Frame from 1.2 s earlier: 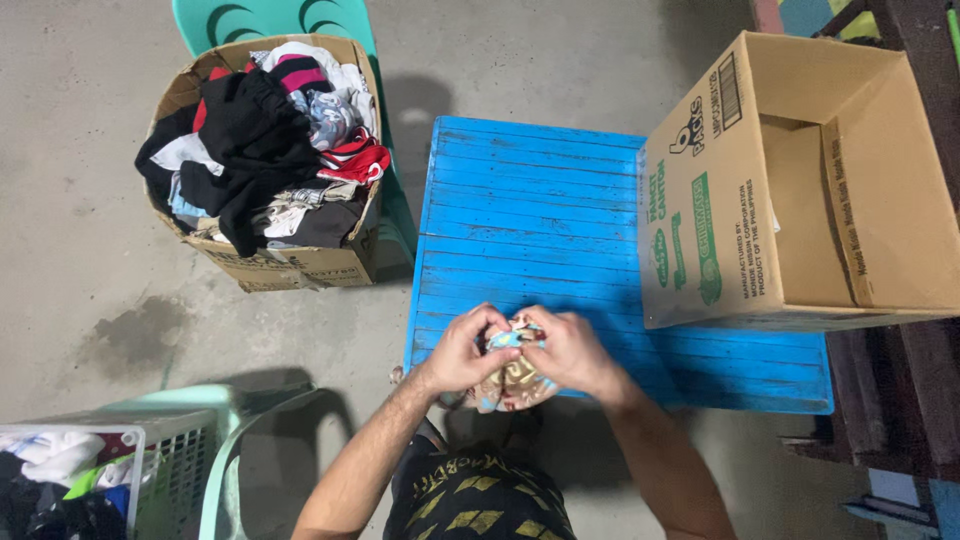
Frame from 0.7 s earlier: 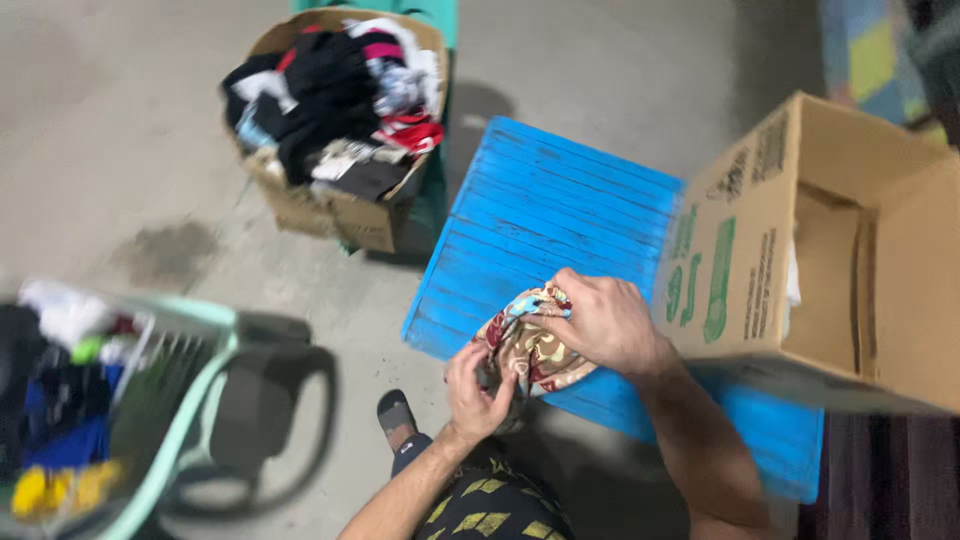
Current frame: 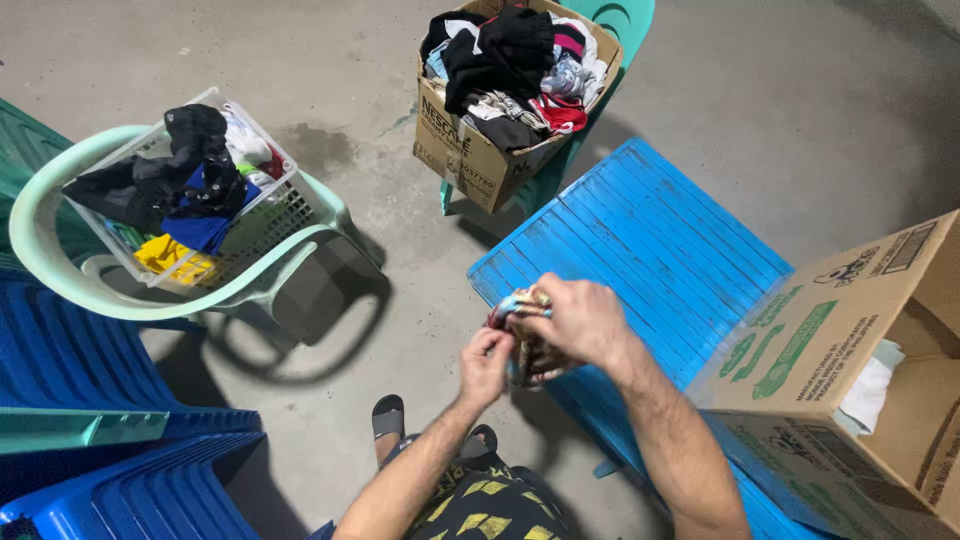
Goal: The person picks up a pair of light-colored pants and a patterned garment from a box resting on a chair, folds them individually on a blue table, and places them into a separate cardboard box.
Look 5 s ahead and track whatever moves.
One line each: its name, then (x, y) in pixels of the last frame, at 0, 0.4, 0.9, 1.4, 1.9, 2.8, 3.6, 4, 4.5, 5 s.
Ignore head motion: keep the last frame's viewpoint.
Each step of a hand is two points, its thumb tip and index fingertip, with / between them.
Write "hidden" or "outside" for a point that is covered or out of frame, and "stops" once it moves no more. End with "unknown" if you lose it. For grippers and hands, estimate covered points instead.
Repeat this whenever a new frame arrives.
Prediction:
tan patterned garment: (528, 339) (492, 315) (465, 294) (485, 314) (471, 298) (611, 297) (695, 253) (639, 296) (629, 290) (634, 286)
left hand: (511, 337)/(511, 337) (496, 314)/(493, 314) (478, 302)/(476, 279) (461, 314)/(466, 304) (470, 314)/(470, 302) (458, 295)/(462, 301) (541, 279)/(541, 283) (528, 344)/(514, 346) (511, 346)/(501, 353) (536, 338)/(528, 332)
right hand: (517, 320)/(542, 296) (492, 305)/(517, 287) (495, 299)/(498, 279) (497, 285)/(493, 290) (499, 286)/(492, 270) (741, 265)/(748, 259) (836, 180)/(876, 163) (601, 373)/(600, 389) (590, 381)/(585, 385) (579, 374)/(577, 368)

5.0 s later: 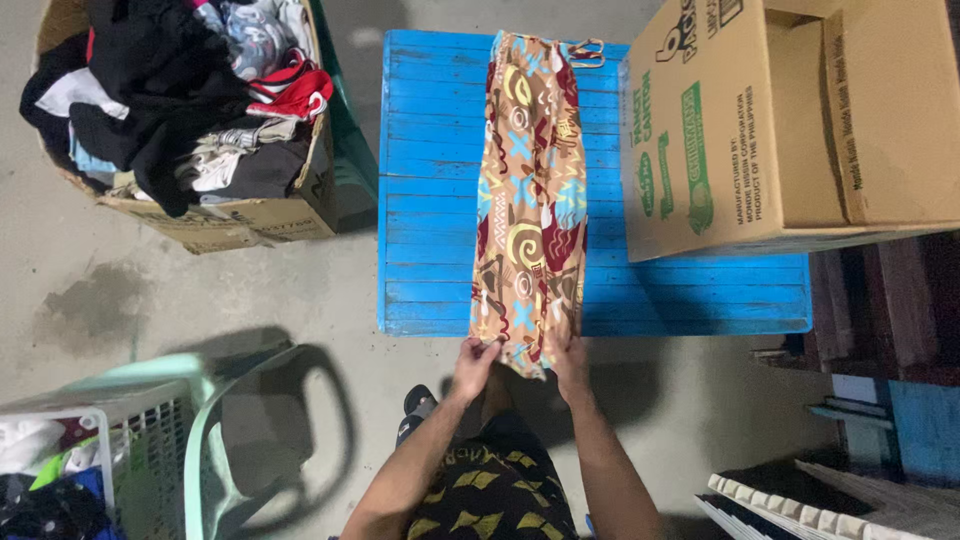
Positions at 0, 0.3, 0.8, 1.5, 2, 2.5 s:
tan patterned garment: (530, 207) (532, 205) (524, 234) (531, 239) (534, 232) (527, 227)
left hand: (498, 336)/(486, 332) (493, 335)/(498, 343) (458, 342)/(465, 349) (495, 401)/(482, 382) (432, 365)/(436, 367) (504, 331)/(490, 339)
right hand: (558, 330)/(551, 320) (564, 318)/(558, 315) (533, 384)/(527, 386) (586, 356)/(578, 363) (587, 371)/(585, 364) (564, 371)/(547, 374)

